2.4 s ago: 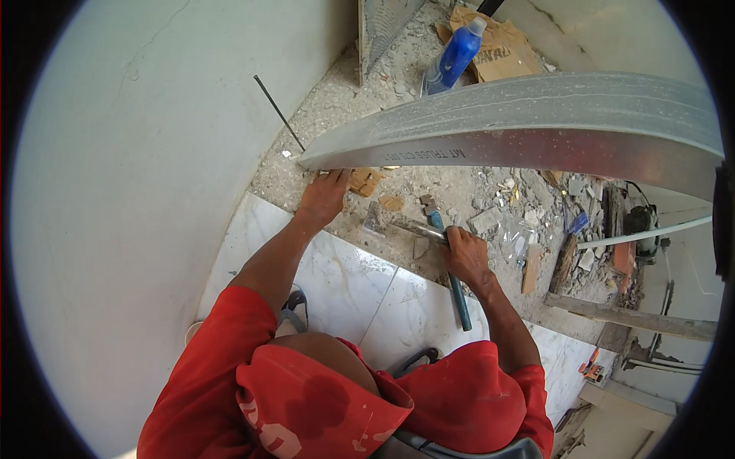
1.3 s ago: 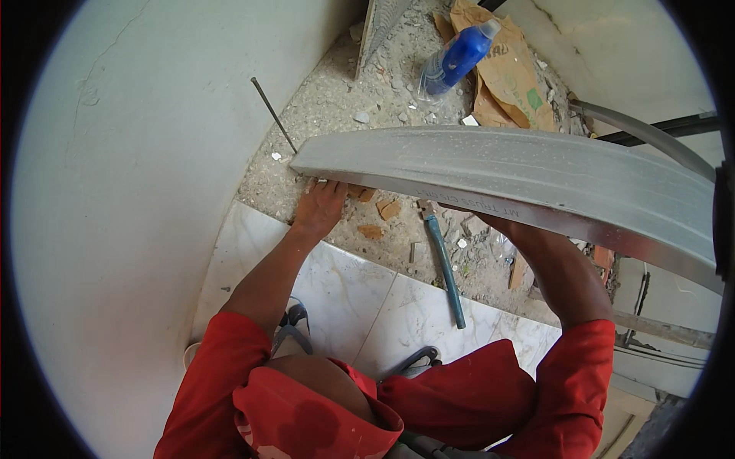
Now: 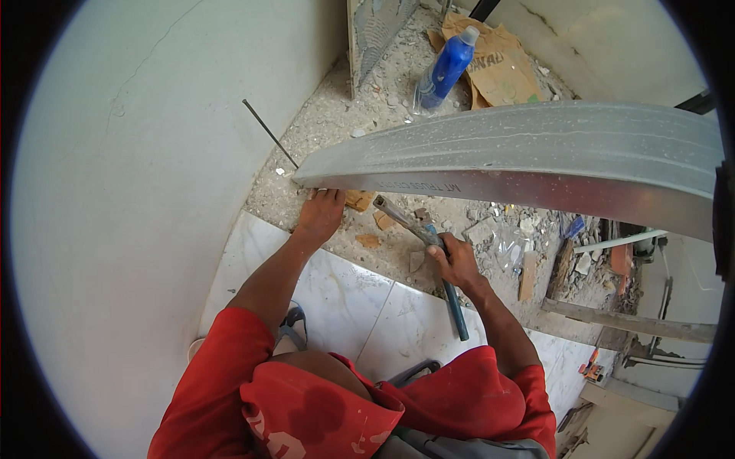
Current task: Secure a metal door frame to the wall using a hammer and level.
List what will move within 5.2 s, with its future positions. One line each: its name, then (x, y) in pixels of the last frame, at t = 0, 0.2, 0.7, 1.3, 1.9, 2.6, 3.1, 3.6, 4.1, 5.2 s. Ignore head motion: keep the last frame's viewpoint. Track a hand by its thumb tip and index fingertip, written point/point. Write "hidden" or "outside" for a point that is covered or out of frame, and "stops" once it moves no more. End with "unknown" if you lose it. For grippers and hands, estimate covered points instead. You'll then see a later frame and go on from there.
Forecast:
metal-handled hatchet hammer: (411, 225) (417, 211) (416, 195) (425, 199) (429, 213) (421, 210) (390, 220) (414, 268) (419, 275) (419, 275)
right hand: (430, 247)/(439, 241) (434, 232)/(442, 226) (434, 215)/(445, 209) (441, 217)/(454, 212) (448, 230)/(459, 221) (440, 233)/(453, 227) (404, 245)/(416, 247) (410, 279)/(415, 287) (452, 432)/(456, 433) (437, 413)/(446, 409)

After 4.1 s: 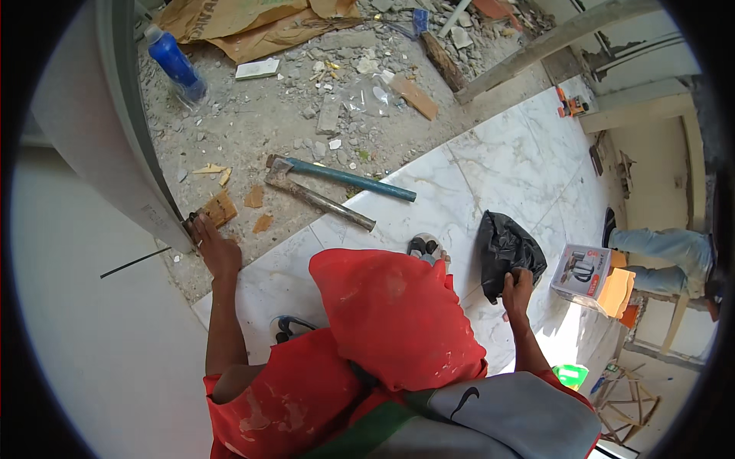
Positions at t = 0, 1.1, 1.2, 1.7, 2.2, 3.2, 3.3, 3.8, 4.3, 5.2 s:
metal-handled hatchet hammer: (318, 200) (318, 200) (318, 200) (318, 200) (318, 200) (299, 211) (277, 204) (245, 210) (248, 187) (245, 169)
black plastic bag: (508, 252) (513, 250) (494, 244) (476, 260) stops
left hand: (222, 239)/(201, 213) (225, 237)/(204, 212) (224, 236)/(203, 212) (272, 245)/(262, 233) (239, 232)/(240, 224) (209, 200)/(209, 199) (212, 202)/(211, 202) (214, 200)/(214, 205) (225, 219)/(208, 210) (224, 235)/(210, 222)
right hand: (504, 268)/(509, 266) (482, 261)/(485, 251) (485, 264)/(488, 253) (450, 201)/(452, 201) (248, 216)/(250, 217) (304, 230)/(314, 227) (291, 234)/(297, 219) (261, 230)/(275, 221) (256, 217)/(270, 211) (256, 197)/(276, 202)

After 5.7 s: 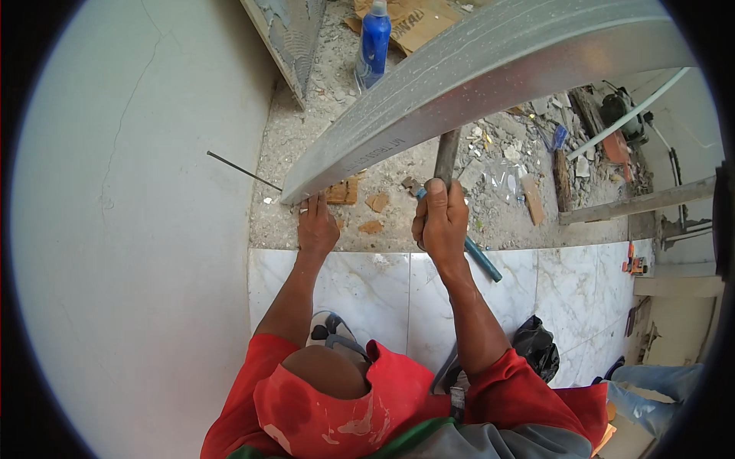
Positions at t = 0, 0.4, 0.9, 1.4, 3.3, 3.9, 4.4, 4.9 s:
metal-handled hatchet hammer: (446, 161) (413, 173) (453, 155) (480, 165) (434, 246) stops
right hand: (427, 188)/(424, 201) (413, 193)/(414, 208) (422, 188)/(427, 202) (424, 198)/(427, 205) (439, 260)/(451, 277) (529, 368)/(530, 370) (508, 275)/(507, 269) (544, 345)/(545, 342)

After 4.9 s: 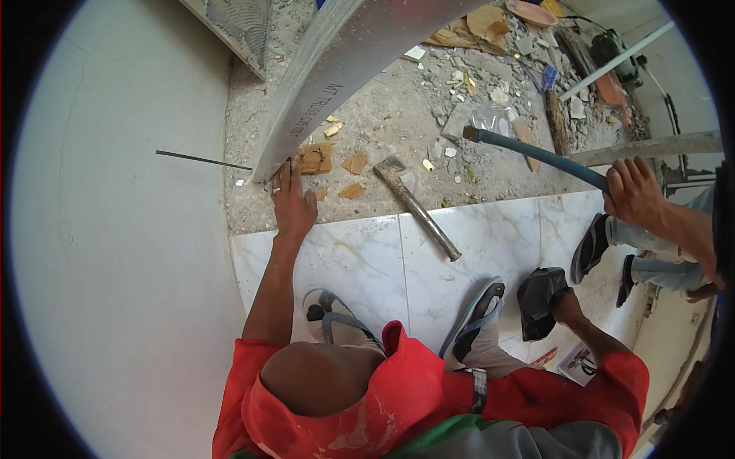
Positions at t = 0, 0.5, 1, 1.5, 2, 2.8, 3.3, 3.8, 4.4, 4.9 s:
metal-handled hatchet hammer: (416, 208) (416, 208) (416, 208) (416, 208) (416, 208) (409, 198) (316, 211) (306, 204) (290, 250) (296, 261)
small bunch of nails: hidden hidden hidden (306, 200) (420, 266) (276, 93) hidden hidden hidden hidden
left hand: (309, 189)/(295, 162) (297, 182)/(288, 156) (297, 180)/(289, 157) (325, 221)/(318, 204) (416, 269)/(416, 230) (269, 94)/(278, 102) (286, 97)/(288, 112) stops
right hand: (551, 297)/(551, 294) (566, 302)/(573, 301) (562, 303)/(565, 301) (566, 309)/(569, 308) (430, 269)/(442, 266) (419, 214)/(423, 199) (336, 216)/(347, 197) (329, 208)/(338, 197) (312, 254)/(324, 237) (318, 242)/(328, 224)

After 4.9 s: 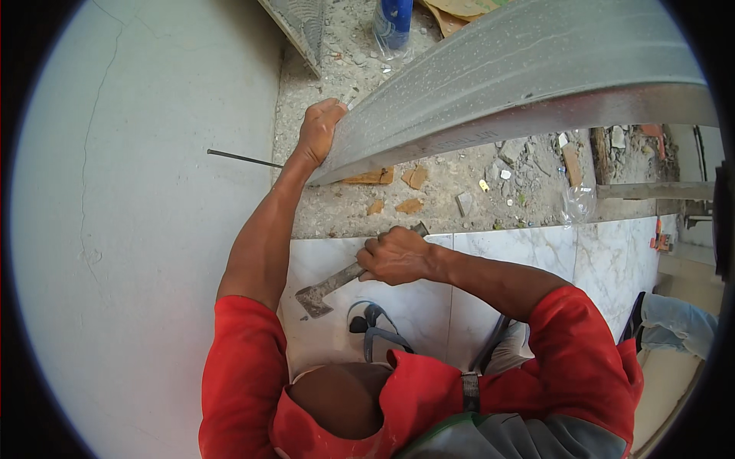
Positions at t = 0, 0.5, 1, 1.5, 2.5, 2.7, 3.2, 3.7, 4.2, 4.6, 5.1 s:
metal-handled hatchet hammer: (345, 277) (407, 227) (453, 223) (453, 223) (445, 218) (442, 224) (386, 206) (409, 206) (380, 214) (454, 262) (515, 322)
small bunch of nails: hidden (315, 100) (380, 211) (347, 214) hidden hidden hidden (349, 209) hidden hidden hidden
left hand: (345, 103)/(347, 117) (320, 106)/(326, 118) (380, 212)/(386, 217) (346, 214)/(349, 205) (358, 168)/(355, 164) (355, 169)/(352, 164) (353, 169)/(352, 161) (336, 199)/(336, 188) (348, 89)/(357, 116) (346, 81)/(350, 112) (353, 79)/(354, 110)
right hand: (369, 260)/(380, 241) (425, 241)/(441, 238) (402, 219)/(406, 210) (372, 182)/(370, 181) (465, 230)/(470, 215) (461, 238)/(467, 233) (396, 231)/(403, 238) (407, 238)/(409, 246) (378, 242)/(385, 244) (399, 256)/(403, 253) (420, 270)/(424, 260)

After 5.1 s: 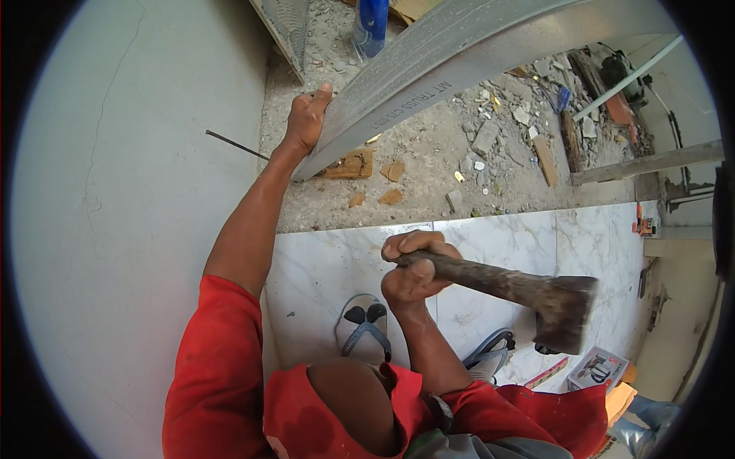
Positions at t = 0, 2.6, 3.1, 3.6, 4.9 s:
metal-handled hatchet hammer: (496, 282) (366, 226) (364, 214) (415, 197) (380, 194)
right hand: (397, 242)/(401, 236) (365, 256)/(368, 267) (365, 245)/(373, 258) (425, 236)/(433, 238) (399, 222)/(413, 228)

